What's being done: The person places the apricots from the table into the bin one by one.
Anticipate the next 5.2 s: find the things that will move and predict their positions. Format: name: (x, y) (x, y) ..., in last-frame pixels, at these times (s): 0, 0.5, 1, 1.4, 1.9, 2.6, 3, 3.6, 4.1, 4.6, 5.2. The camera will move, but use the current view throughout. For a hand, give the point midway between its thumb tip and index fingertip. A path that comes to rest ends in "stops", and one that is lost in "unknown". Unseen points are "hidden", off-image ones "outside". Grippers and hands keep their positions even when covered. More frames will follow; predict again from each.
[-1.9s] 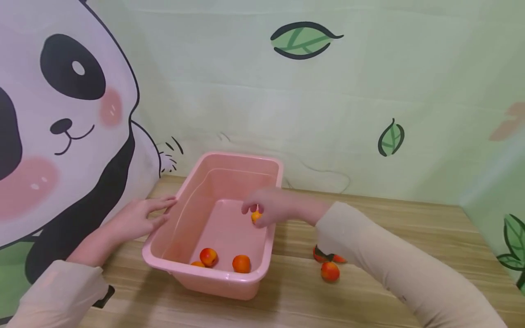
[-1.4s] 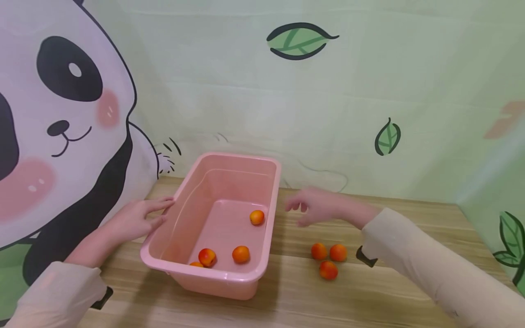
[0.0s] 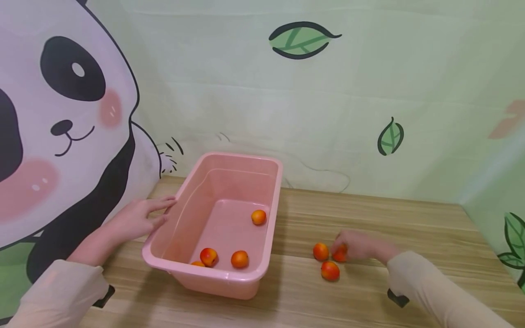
orange-red apricot: (340, 253) (344, 256) (343, 256) (346, 248) (339, 228) (311, 202) (283, 195) (241, 196) (217, 199) (202, 207) (206, 215)
right hand: (330, 249) (332, 249) (333, 249) (335, 241) (329, 224) (301, 201) (276, 195) (243, 196) (220, 201) (201, 206) (203, 215)

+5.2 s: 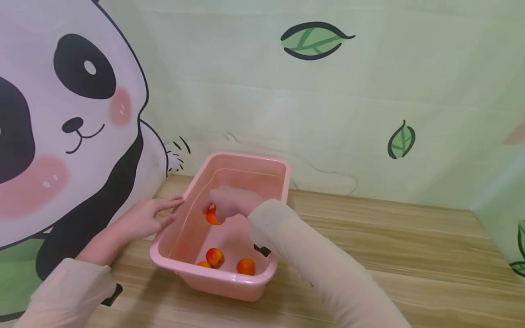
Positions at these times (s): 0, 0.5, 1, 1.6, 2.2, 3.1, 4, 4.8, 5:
orange-red apricot: (214, 215) (218, 229) hidden hidden (243, 201) stops
right hand: (211, 216) (214, 227) unknown

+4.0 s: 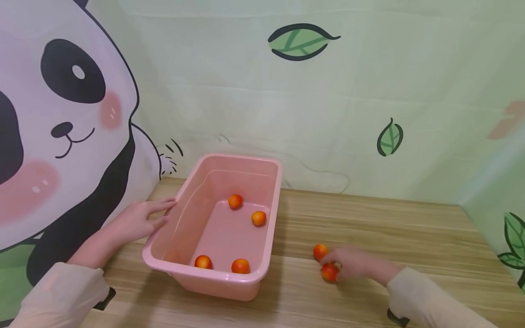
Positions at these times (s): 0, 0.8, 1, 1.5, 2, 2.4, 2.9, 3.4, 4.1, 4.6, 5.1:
orange-red apricot: (330, 272) (331, 272) (331, 266) (323, 250) (313, 231) (297, 216) (259, 208) (233, 212) (205, 217) (199, 223) (210, 235)
right hand: (322, 263) (323, 263) (322, 259) (315, 242) (305, 228) (289, 215) (257, 211) (231, 212) (205, 216) (198, 222) (205, 226)

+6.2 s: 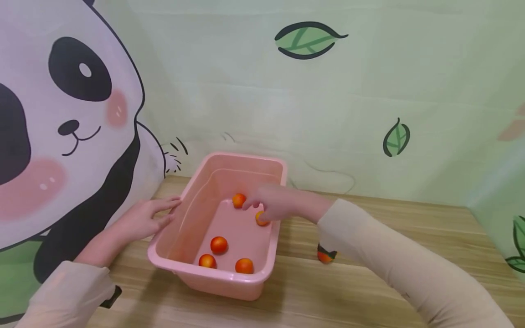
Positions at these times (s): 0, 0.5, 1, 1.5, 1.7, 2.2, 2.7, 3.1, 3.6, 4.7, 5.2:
orange-red apricot: (326, 255) (326, 255) (326, 255) (326, 255) (326, 255) (332, 257) (334, 259) (335, 251) (327, 234) (275, 206) (250, 221)
right hand: (248, 212) (283, 210) (308, 230) (313, 237) (313, 240) (321, 247) (324, 253) (325, 244) (318, 230) (269, 205) (246, 220)

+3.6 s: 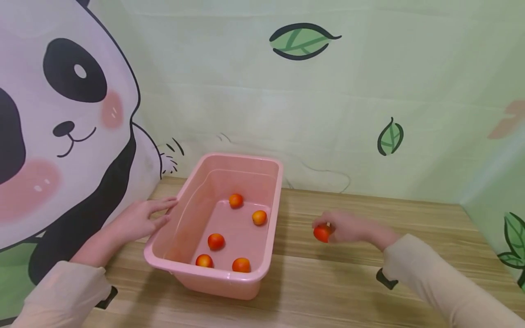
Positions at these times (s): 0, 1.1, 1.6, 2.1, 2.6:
orange-red apricot: (322, 232) (271, 205) (247, 221) (238, 232) (239, 235)
right hand: (314, 229) (265, 205) (242, 220) (233, 231) (231, 233)

